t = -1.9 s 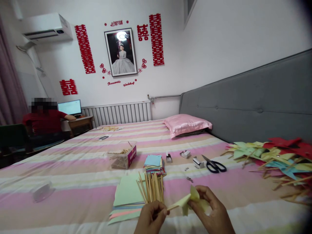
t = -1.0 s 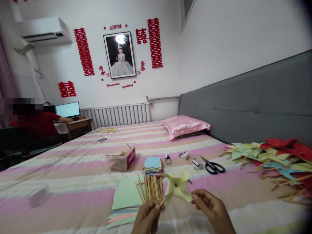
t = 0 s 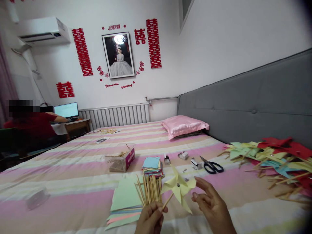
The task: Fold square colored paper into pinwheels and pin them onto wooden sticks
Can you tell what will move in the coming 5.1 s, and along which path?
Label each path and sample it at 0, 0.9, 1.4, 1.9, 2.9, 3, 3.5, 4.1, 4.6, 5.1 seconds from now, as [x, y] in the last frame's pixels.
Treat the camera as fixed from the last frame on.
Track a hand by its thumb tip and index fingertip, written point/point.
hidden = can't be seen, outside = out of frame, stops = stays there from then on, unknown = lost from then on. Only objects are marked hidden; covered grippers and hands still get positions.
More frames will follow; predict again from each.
yellow paper pinwheel on a stick: [178, 187] [181, 194] [183, 193] [185, 191] [184, 192] [185, 192] [178, 189] [179, 208] stops
left hand: [164, 204]/[166, 211] [166, 213]/[166, 220] [170, 213]/[172, 220] [172, 213]/[174, 221] [172, 214]/[173, 219] [172, 213]/[174, 219] [165, 211]/[168, 215] [159, 217]/[160, 224] stops
right hand: [194, 191]/[195, 179] [188, 204]/[191, 205] [188, 203]/[193, 201] [190, 200]/[192, 198] [188, 202]/[183, 198] [188, 202]/[183, 197] [195, 192]/[195, 186] [196, 210]/[191, 203] [189, 211]/[189, 211] [194, 199]/[192, 195]

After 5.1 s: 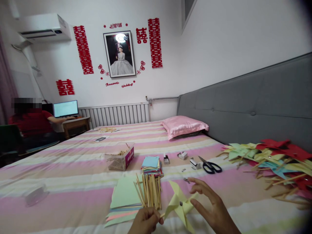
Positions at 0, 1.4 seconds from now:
yellow paper pinwheel on a stick: [180, 205] [185, 212]
right hand: [193, 198]/[191, 194] [196, 205]/[185, 201]

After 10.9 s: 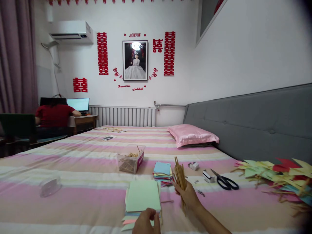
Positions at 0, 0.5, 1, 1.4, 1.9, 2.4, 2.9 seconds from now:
bundle of wooden sticks: [181, 185] [186, 194] [188, 193] [189, 192] [186, 191] [179, 184] [171, 188]

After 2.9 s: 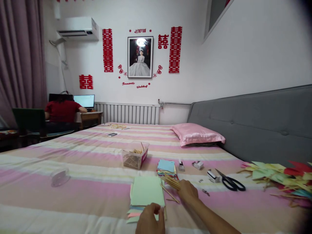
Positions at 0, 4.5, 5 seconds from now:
bundle of wooden sticks: [175, 185] [172, 196] [172, 196]
small stack of paper squares with blue and red faces: [166, 166] [170, 155] [201, 171]
right hand: [177, 189]/[178, 186] [174, 161]/[175, 159] [204, 174]/[201, 172]

